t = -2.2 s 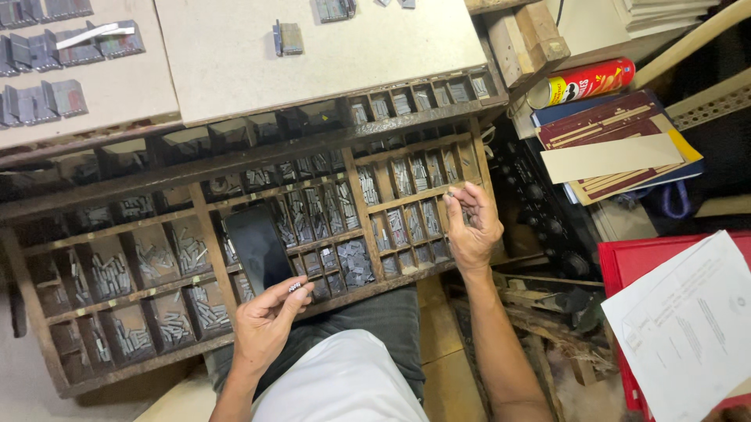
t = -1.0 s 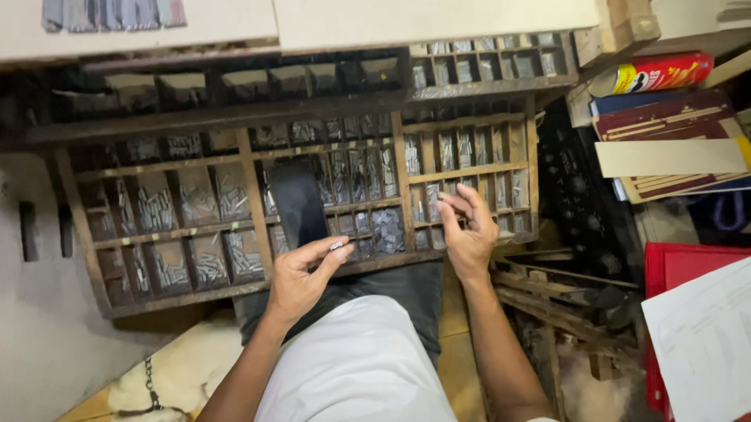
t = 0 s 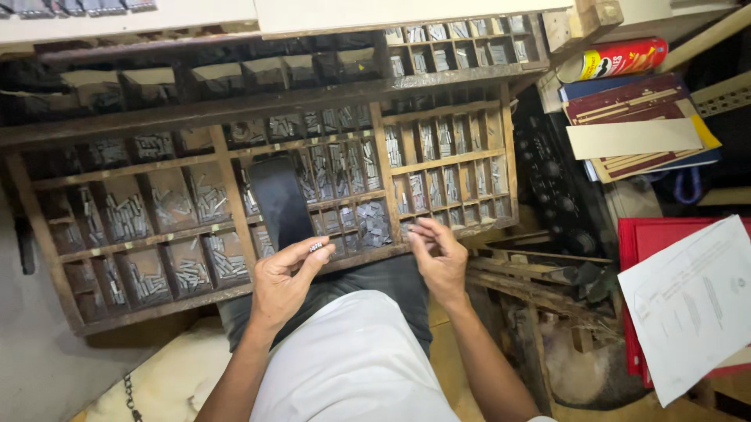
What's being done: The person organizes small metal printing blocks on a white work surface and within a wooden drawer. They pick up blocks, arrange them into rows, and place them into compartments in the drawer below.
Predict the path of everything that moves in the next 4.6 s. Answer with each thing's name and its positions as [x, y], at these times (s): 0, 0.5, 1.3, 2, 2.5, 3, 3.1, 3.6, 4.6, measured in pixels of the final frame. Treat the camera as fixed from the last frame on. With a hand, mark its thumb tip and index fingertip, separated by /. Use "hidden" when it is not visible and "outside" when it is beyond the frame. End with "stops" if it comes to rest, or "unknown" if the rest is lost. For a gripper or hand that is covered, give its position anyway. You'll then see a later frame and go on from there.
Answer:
short row of metal type: [316, 246] [319, 248] [319, 248] [324, 248] [324, 250] [389, 271] [393, 266] [380, 268] [377, 266]
single metal type piece: [410, 229] [482, 212] [455, 216] [470, 207] [474, 218] [407, 231] [403, 228] [387, 219] [384, 227]
left hand: [326, 252]/[325, 237] [329, 253]/[328, 237] [328, 253]/[328, 238] [333, 254]/[335, 239] [334, 257]/[335, 241] [387, 270]/[399, 260] [392, 270]/[404, 257] [382, 269]/[389, 259] [379, 268]/[387, 256]
right hand: [410, 233]/[419, 218] [479, 215]/[490, 207] [455, 220]/[464, 211] [470, 210]/[486, 198] [472, 219]/[489, 209] [410, 233]/[418, 219] [403, 235]/[410, 218] [388, 224]/[401, 206] [388, 234]/[393, 223]

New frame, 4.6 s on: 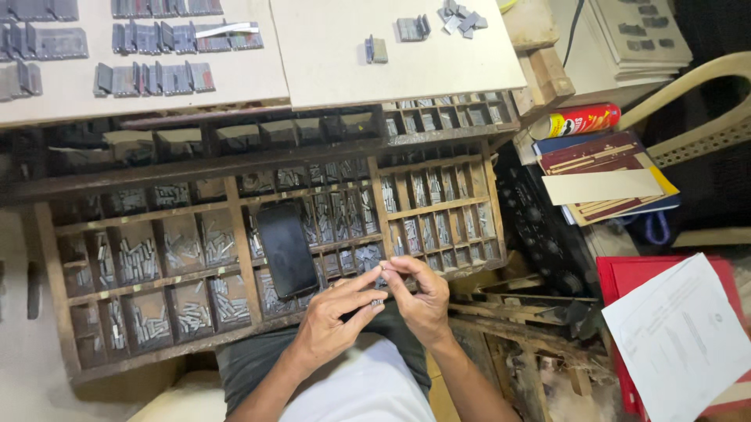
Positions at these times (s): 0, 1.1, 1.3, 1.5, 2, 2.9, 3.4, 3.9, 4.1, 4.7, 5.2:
short row of metal type: [377, 302] [361, 281] [352, 273] [354, 280] [353, 292] [223, 309] [252, 303] [281, 297] [300, 301] [326, 298] [328, 303]
left hand: [378, 305]/[385, 292] [362, 284]/[369, 274] [356, 277]/[361, 264] [355, 281]/[360, 269] [348, 295]/[359, 281] [224, 315]/[226, 301] [252, 306]/[255, 291] [281, 305]/[283, 291] [300, 305]/[304, 290] [324, 301]/[331, 286] [328, 303]/[336, 287]
right hand: [386, 273]/[391, 262] [441, 163]/[444, 165] [410, 207]/[411, 201] [373, 274]/[373, 266] [358, 293]/[359, 285] [366, 285]/[367, 276] [353, 300]/[354, 278] [353, 301]/[355, 287] [382, 272]/[384, 266] [334, 303]/[333, 291] [332, 303]/[334, 298]

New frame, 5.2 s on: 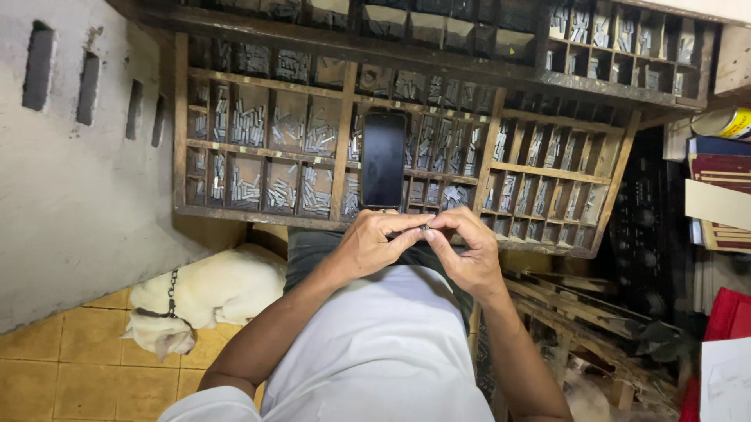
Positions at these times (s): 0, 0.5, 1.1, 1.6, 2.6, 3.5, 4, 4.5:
short row of metal type: [422, 227] [429, 228] [429, 229] [431, 220] [431, 225] [435, 233] [445, 232] [446, 220]
left hand: [422, 228]/[436, 216] [423, 230]/[437, 219] [424, 225]/[438, 219] [424, 226]/[435, 216] [423, 226]/[435, 219] [430, 238]/[440, 233] [448, 233]/[455, 229] [441, 225]/[450, 218]
right hand: [426, 230]/[430, 225] [435, 230]/[438, 227] [435, 230]/[437, 225] [434, 227]/[436, 219] [434, 230]/[436, 222] [442, 238]/[441, 231] [590, 221]/[594, 217] [460, 225]/[454, 219]

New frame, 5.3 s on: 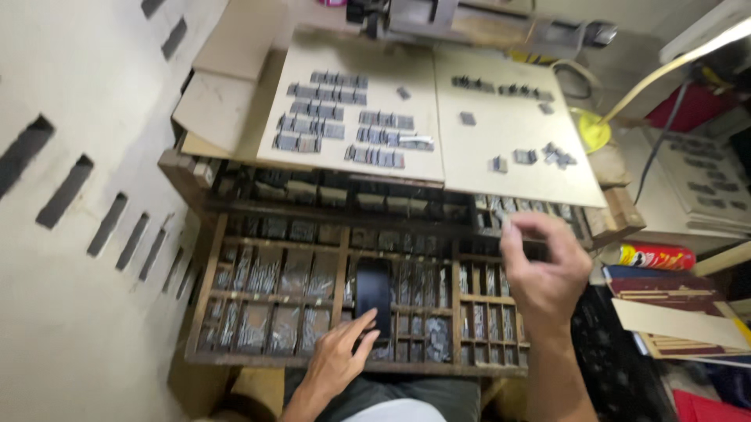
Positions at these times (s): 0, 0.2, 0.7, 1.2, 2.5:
short row of metal type: [507, 223] [475, 177] stops
left hand: [374, 337]/[376, 312] [364, 340]/[364, 315] [366, 340]/[348, 304] [379, 345]/[361, 288] [365, 333]/[349, 303]
right hand: [503, 228]/[504, 222] [485, 181]/[481, 181] [481, 230]/[478, 234] [394, 323]/[392, 302] [428, 331]/[427, 317]

